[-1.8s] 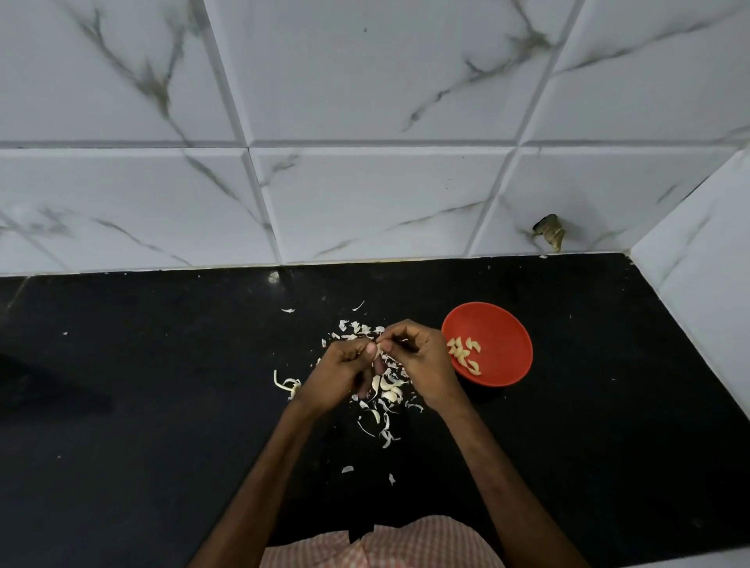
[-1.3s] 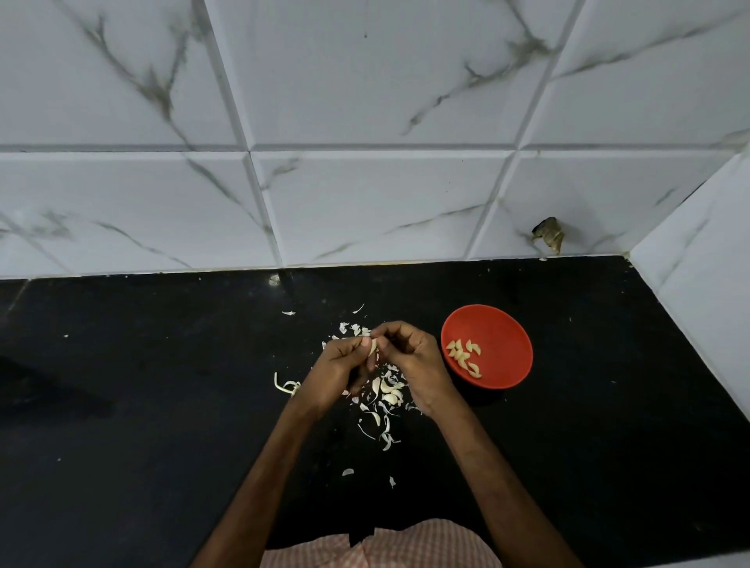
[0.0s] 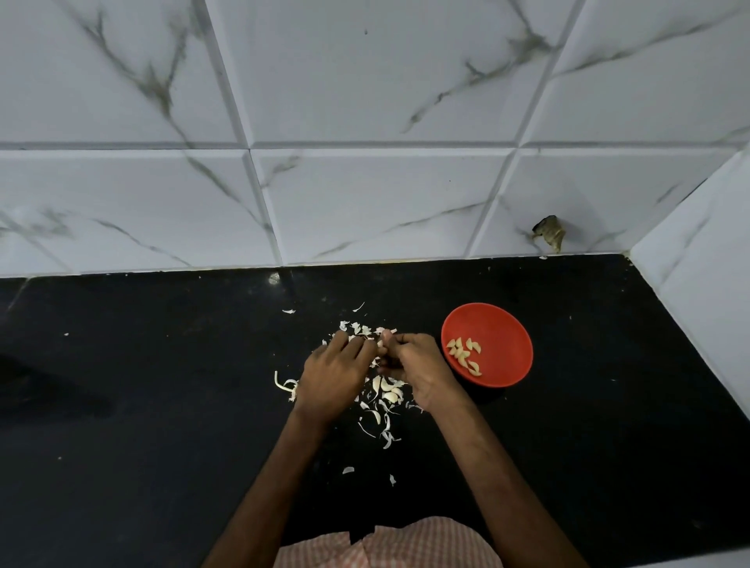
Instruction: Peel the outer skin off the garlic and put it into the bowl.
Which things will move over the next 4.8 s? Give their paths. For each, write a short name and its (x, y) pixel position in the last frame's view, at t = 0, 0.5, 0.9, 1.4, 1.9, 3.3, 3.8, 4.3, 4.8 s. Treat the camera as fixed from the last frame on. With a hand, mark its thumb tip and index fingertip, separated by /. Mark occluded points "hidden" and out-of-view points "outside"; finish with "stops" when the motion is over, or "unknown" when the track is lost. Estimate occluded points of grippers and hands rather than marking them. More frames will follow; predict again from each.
small garlic clove: (381, 343) (393, 339) (419, 340) (406, 346) (395, 343) (465, 346) hidden hidden hidden
left hand: (372, 346)/(360, 355) (348, 329)/(350, 333) (412, 338)/(409, 337) (399, 340)/(401, 348) (388, 337)/(387, 347) (368, 372)/(377, 371) (355, 388)/(361, 379) (349, 379)/(355, 375) (342, 387)/(357, 382)
right hand: (381, 333)/(373, 348) (400, 344)/(399, 337) (428, 342)/(431, 335) (414, 340)/(428, 333) (398, 332)/(396, 343) (474, 345)/(461, 360) (460, 346)/(456, 361) (370, 397)/(373, 372) (370, 395)/(375, 371)

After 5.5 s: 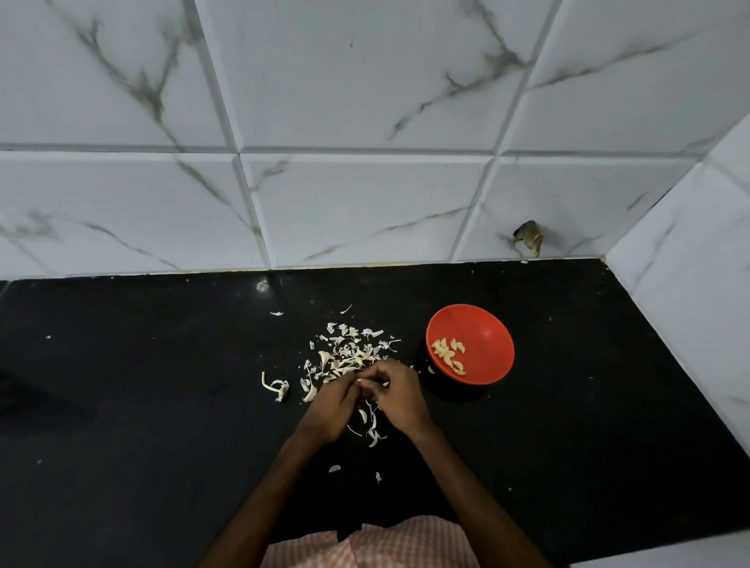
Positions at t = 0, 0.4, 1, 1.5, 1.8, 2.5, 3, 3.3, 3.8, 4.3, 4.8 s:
plump garlic clove: (357, 377) (357, 378) (356, 369) (366, 358) (363, 361) (361, 363) (362, 365) (362, 363) (364, 358) (367, 360) (358, 345)
left hand: (357, 382)/(364, 391) (355, 386)/(365, 398) (359, 372)/(361, 392) (343, 375)/(341, 396) (351, 367)/(342, 386) (353, 362)/(354, 377) (350, 367)/(352, 383) (350, 365)/(356, 379) (353, 359)/(360, 380) (365, 361)/(360, 383) (357, 346)/(343, 366)
right hand: (363, 384)/(361, 381) (365, 383)/(363, 380) (359, 371)/(362, 369) (365, 359)/(370, 360) (364, 357)/(365, 364) (365, 357)/(362, 359) (364, 359)/(362, 361) (363, 357)/(359, 357) (365, 351)/(364, 351) (367, 354)/(366, 355) (360, 338)/(357, 339)

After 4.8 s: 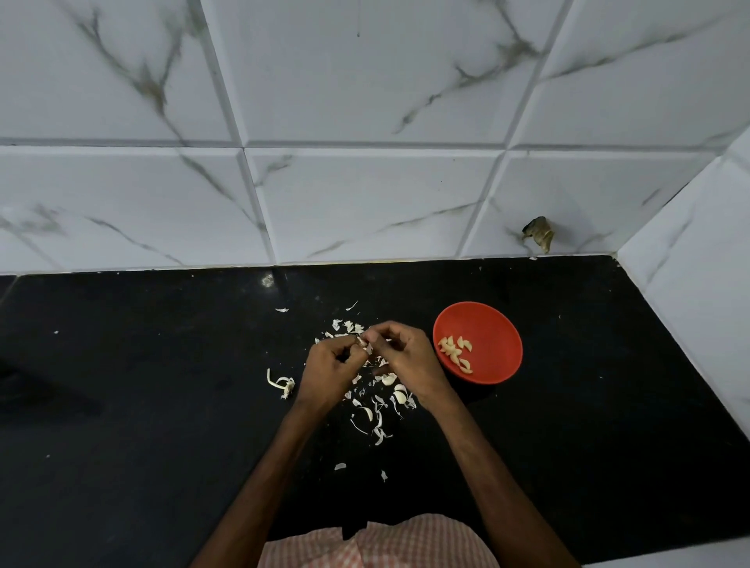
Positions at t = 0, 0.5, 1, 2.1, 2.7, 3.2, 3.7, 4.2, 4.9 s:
plump garlic clove: (364, 343) (377, 337) (381, 342) (361, 338) (360, 327) (370, 327) (356, 327) (361, 321) (364, 326)
left hand: (364, 345)/(349, 365) (347, 342)/(342, 362) (380, 344)/(368, 353) (357, 325)/(352, 358) (334, 321)/(340, 351) (354, 329)/(360, 330) (352, 318)/(345, 339) (357, 321)/(363, 323) (358, 328)/(365, 323)
right hand: (366, 336)/(363, 337) (385, 328)/(381, 335) (383, 333)/(382, 344) (365, 325)/(370, 358) (367, 321)/(355, 347) (377, 316)/(367, 354) (379, 316)/(372, 323) (370, 320)/(367, 324) (366, 331)/(370, 334)

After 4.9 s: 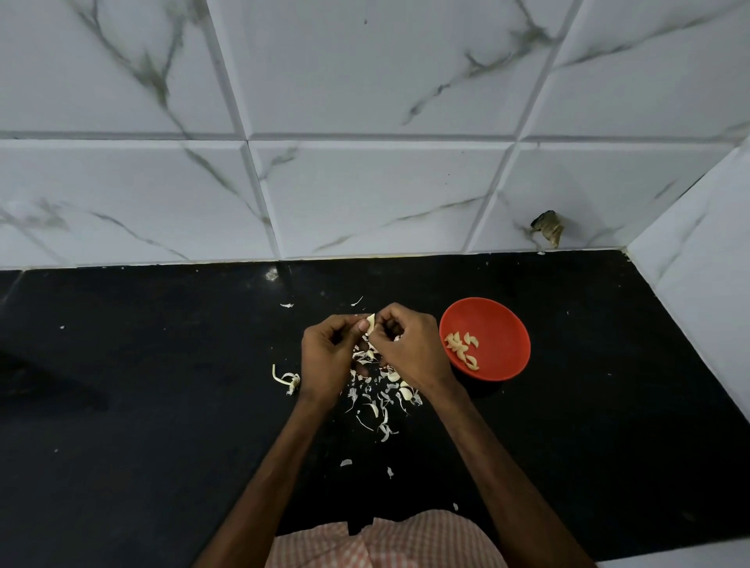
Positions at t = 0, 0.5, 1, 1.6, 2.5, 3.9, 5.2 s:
plump garlic clove: (370, 323) (371, 321) (370, 320) (370, 319) (370, 314) (367, 311) (365, 307)
left hand: (365, 325)/(371, 320) (366, 324)/(370, 320) (363, 319)/(367, 315) (362, 317)/(364, 312) (364, 316)/(366, 308) (362, 308)/(364, 307) (357, 306)/(359, 306)
right hand: (373, 328)/(377, 331) (373, 326)/(373, 328) (375, 323)/(372, 326) (372, 322)/(371, 325) (369, 318)/(369, 326) (368, 309)/(365, 311) (364, 312)/(367, 328)

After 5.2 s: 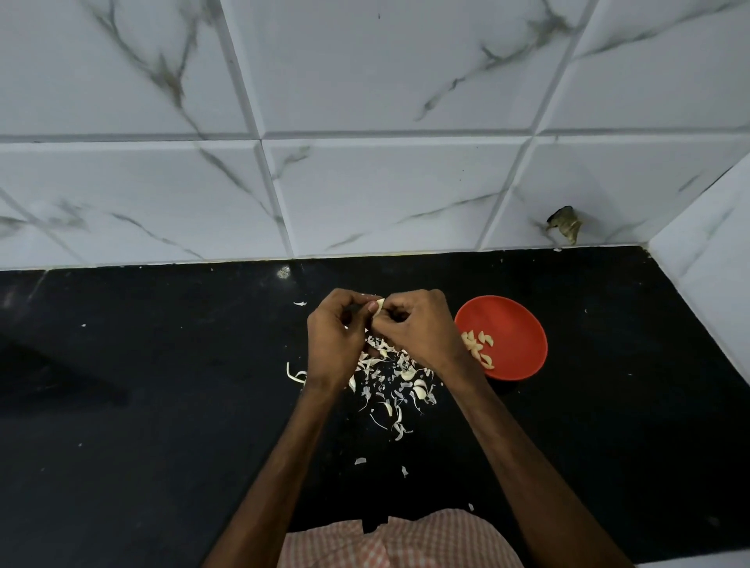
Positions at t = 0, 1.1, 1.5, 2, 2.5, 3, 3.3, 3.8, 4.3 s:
plump garlic clove: (380, 306) (384, 299) (391, 308) (473, 339) hidden hidden hidden hidden hidden
pale garlic clove: hidden hidden hidden hidden hidden (388, 361) (382, 356) (385, 365) (378, 372)
left hand: (371, 305)/(374, 305) (372, 297)/(374, 297) (364, 301)/(369, 302) (357, 373)/(357, 370) (379, 372)/(379, 367) (381, 361)/(386, 379) (374, 354)/(382, 378) (381, 355)/(386, 386) (381, 369)/(373, 375)
right hand: (379, 311)/(382, 328) (392, 303)/(389, 292) (402, 311)/(399, 302) (479, 345)/(478, 338) (406, 383)/(407, 363) (388, 364)/(393, 366) (382, 360)/(388, 373) (389, 367)/(391, 375) (383, 365)/(390, 391)

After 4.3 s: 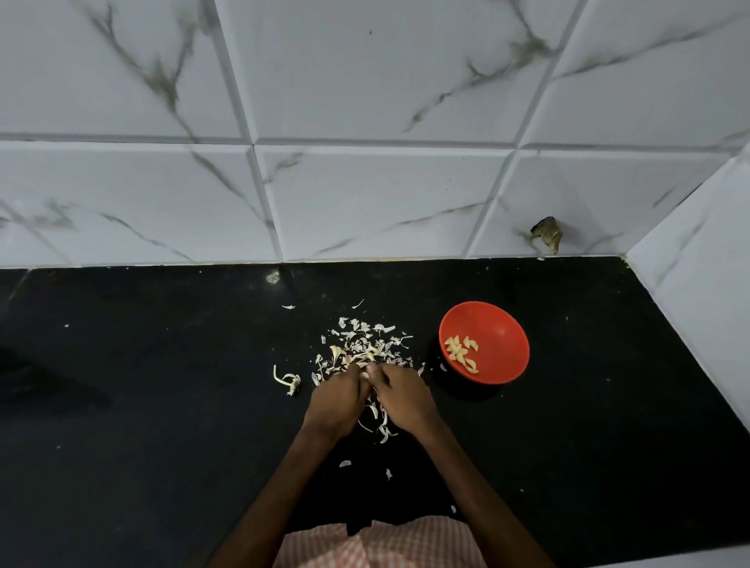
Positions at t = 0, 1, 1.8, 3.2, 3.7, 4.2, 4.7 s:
pale garlic clove: (364, 375) (371, 378) (373, 373) (381, 350) (369, 346) (378, 351) (376, 346)
left hand: (367, 372)/(360, 378) (372, 380)/(369, 383) (371, 378)/(372, 384) (366, 354)/(377, 340) (372, 353)/(371, 350) (379, 362)/(379, 360) (379, 354)/(380, 357)
right hand: (369, 367)/(376, 393) (369, 364)/(372, 395) (373, 359)/(375, 386) (384, 335)/(380, 371) (388, 337)/(387, 330) (382, 351)/(381, 338) (392, 349)/(384, 334)

